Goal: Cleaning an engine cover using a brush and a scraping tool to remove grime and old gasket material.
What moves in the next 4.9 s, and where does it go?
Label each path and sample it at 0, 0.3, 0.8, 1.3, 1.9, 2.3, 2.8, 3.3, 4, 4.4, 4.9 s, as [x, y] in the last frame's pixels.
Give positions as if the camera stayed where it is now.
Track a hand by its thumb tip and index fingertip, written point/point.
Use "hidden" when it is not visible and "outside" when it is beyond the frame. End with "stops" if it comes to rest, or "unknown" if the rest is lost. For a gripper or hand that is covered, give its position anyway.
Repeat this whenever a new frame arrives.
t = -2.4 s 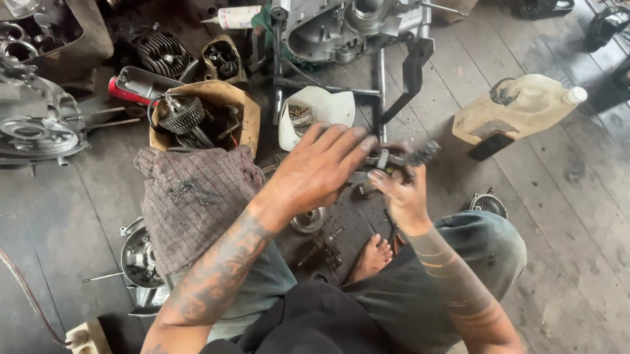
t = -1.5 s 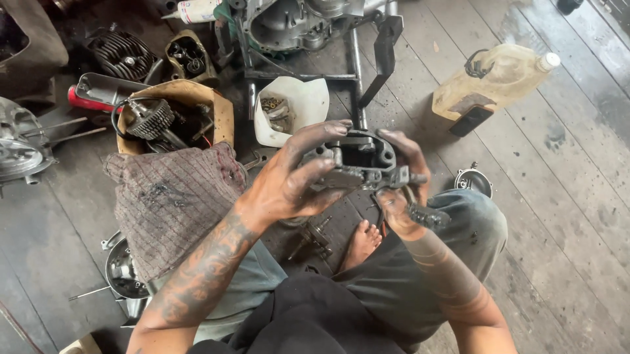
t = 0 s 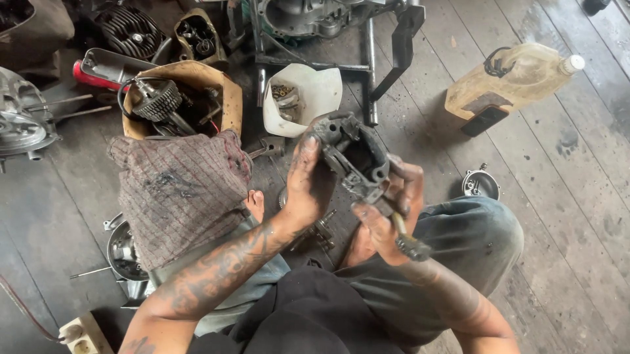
grimy metal engine cover: [352, 157] [316, 137] [270, 122] [236, 127] [293, 139] [315, 148] [332, 150] [318, 141] [340, 159] [344, 166] [329, 150]
small yellow-handled brush: [404, 234] [385, 189] [348, 209] [349, 232] stops
large orange-handled scissors: [392, 229] [392, 229] [392, 229] [402, 198] [407, 199] [447, 197] [424, 203] [403, 211] [385, 199] [371, 190] [361, 207]
left hand: [315, 140]/[334, 116] [291, 109]/[297, 95] [234, 96]/[268, 86] [215, 98]/[238, 84] [268, 114]/[290, 99] [305, 111]/[323, 100] [326, 115]/[346, 109] [315, 103]/[323, 103] [346, 134]/[357, 123] [360, 144]/[361, 136] [340, 131]/[343, 118]
right hand: [359, 202]/[389, 162] [356, 195]/[366, 168] [357, 218]/[358, 214] [406, 212]/[413, 206] [420, 208]/[423, 195] [460, 200]/[481, 192] [425, 208]/[464, 182] [400, 209]/[409, 188] [409, 202]/[397, 196] [405, 189]/[385, 175] [410, 212]/[398, 196]

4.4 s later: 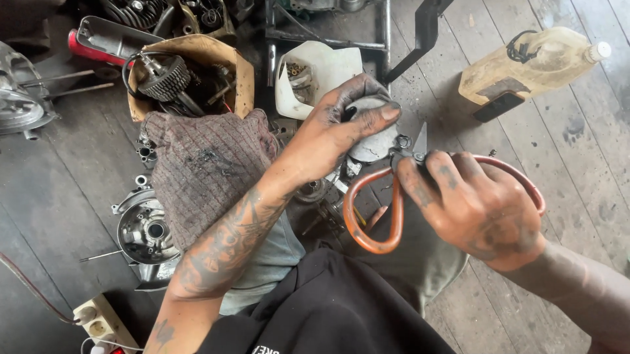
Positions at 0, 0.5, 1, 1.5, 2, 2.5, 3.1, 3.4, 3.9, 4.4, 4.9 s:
grimy metal engine cover: [369, 140] [353, 121] [346, 132] [346, 134] [348, 128] [357, 136] [356, 153] [329, 145] [350, 159] [332, 136] [196, 88]
large orange-handled scissors: [413, 165] [409, 182] [430, 179] [403, 168] [426, 176] [410, 197] [395, 178] [429, 201] [395, 186] [431, 198] [358, 154]
left hand: [390, 115]/[388, 107] [370, 99]/[370, 86] [355, 96]/[370, 80] [364, 111]/[370, 104] [344, 95]/[354, 66] [366, 106]/[374, 99] [373, 139]/[388, 120] [336, 133]/[362, 108] [358, 154]/[376, 126] [325, 117]/[354, 93] [112, 61]/[152, 19]
right hand: [431, 167]/[411, 150] [430, 191]/[419, 174] [441, 186]/[424, 181] [426, 158]/[407, 157] [428, 177]/[413, 165] [436, 208]/[425, 185] [410, 186]/[399, 180] [448, 213]/[427, 200] [410, 205]/[395, 181] [436, 199]/[441, 187] [359, 171]/[354, 154]

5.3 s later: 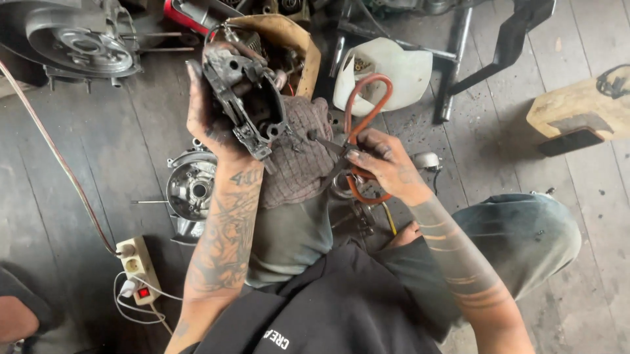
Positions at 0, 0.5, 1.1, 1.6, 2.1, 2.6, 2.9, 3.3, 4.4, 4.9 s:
grimy metal engine cover: [244, 100] [258, 104] [254, 108] [267, 109] [280, 106] [479, 106] [578, 144] [541, 159] [550, 169] [540, 158]
large orange-handled scissors: [352, 149] [387, 213] [363, 206] [361, 178] [446, 178] [588, 239] outside outside [612, 231] [607, 234]
left hand: [185, 73]/[218, 57] [203, 75]/[236, 68] [202, 76]/[235, 66] [224, 70]/[249, 68] [248, 63]/[271, 53] [498, 46]/[534, 11] outside [570, 132]/[605, 104] [597, 146]/[610, 122] [567, 130]/[590, 85]
right hand: [355, 153]/[357, 154] [375, 187]/[371, 186] [362, 215]/[359, 209] [362, 178]/[364, 187] [443, 193]/[448, 188] [566, 236]/[595, 234] [621, 306]/outside outside [629, 254]/[611, 214] [624, 263]/[602, 221]

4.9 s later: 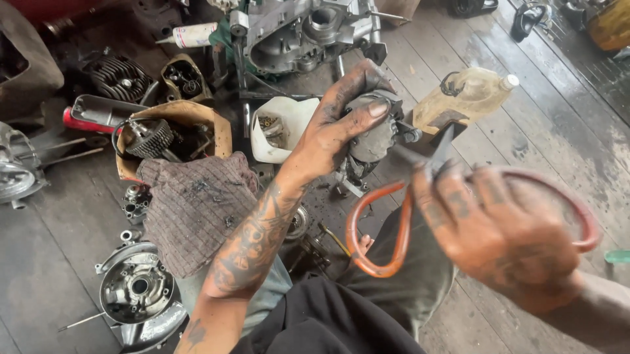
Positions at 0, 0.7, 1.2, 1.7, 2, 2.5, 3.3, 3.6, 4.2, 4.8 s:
grimy metal engine cover: [375, 136] [359, 127] [366, 146] [368, 144] [372, 152] [364, 151] [353, 149] [338, 148] [329, 134] [320, 106]
large orange-handled scissors: [429, 171] [446, 192] [399, 183] [402, 182] [404, 185] [411, 183] [398, 191] [413, 188] [409, 217] [428, 193]
left hand: [377, 112]/[381, 81] [343, 97]/[357, 76] [368, 126]/[391, 109] [373, 123]/[389, 106] [373, 131]/[390, 114] [363, 135]/[390, 119] [357, 145]/[374, 125] [340, 138]/[362, 114] [330, 117]/[350, 92] [284, 66]/[307, 39]
right hand: [448, 187]/[421, 163] [465, 204]/[436, 193] [417, 189]/[395, 160] [421, 193]/[404, 162] [427, 186]/[411, 169] [426, 190]/[411, 178] [411, 197]/[400, 180] [430, 200]/[403, 188] [427, 226]/[411, 205] [414, 201]/[422, 181]

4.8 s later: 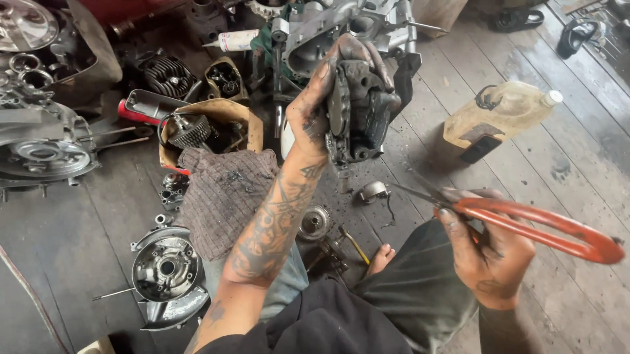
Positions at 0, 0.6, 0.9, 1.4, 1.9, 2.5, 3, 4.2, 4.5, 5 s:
grimy metal engine cover: [356, 113] [387, 126] [399, 142] [399, 149] [395, 136] [408, 153] [364, 130] [365, 127] [388, 132] [362, 120]
large orange-handled scissors: [458, 206] [456, 165] [440, 181] [452, 181] [479, 209] [425, 182] [492, 209] [482, 208] [449, 170] [510, 190]
left hand: [326, 74]/[351, 50] [377, 84]/[391, 64] [401, 109]/[405, 79] [405, 130]/[420, 111] [391, 120]/[412, 98] [424, 125]/[422, 113] [353, 95]/[369, 65] [352, 80]/[389, 80] [378, 106]/[401, 91] [340, 75]/[377, 66]
right hand: [442, 214]/[452, 195] [470, 178]/[449, 155] [469, 196]/[445, 162] [470, 185]/[461, 166] [498, 219]/[478, 197] [439, 191]/[427, 174] [502, 228]/[486, 215] [491, 219]/[481, 209] [460, 189]/[436, 167] [517, 207]/[515, 182]

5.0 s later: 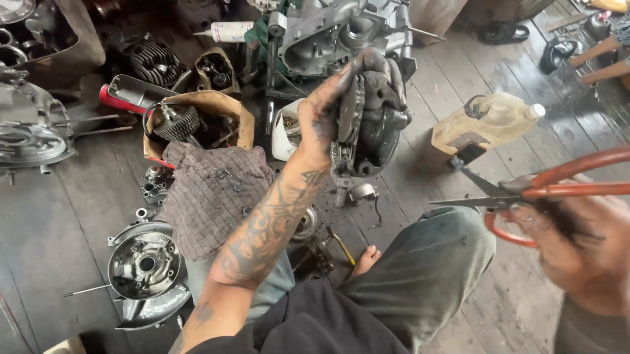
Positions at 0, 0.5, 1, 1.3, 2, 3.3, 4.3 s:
grimy metal engine cover: [369, 123] [393, 148] [398, 156] [395, 148] [391, 149] [388, 148] [393, 163]
large orange-handled scissors: [512, 199] [450, 192] [443, 186] [448, 192] [446, 196] [454, 200] [419, 197]
left hand: [349, 76]/[388, 68] [378, 102]/[405, 98] [389, 107]/[412, 112] [379, 99]/[407, 99] [372, 102]/[400, 100] [366, 104]/[396, 100] [413, 141]/[411, 132]
right hand: [518, 216]/[518, 191] [451, 208]/[457, 186] [439, 200]/[446, 183] [446, 201]/[453, 185] [440, 210]/[444, 192] [459, 209]/[461, 207] [438, 198]/[432, 189]

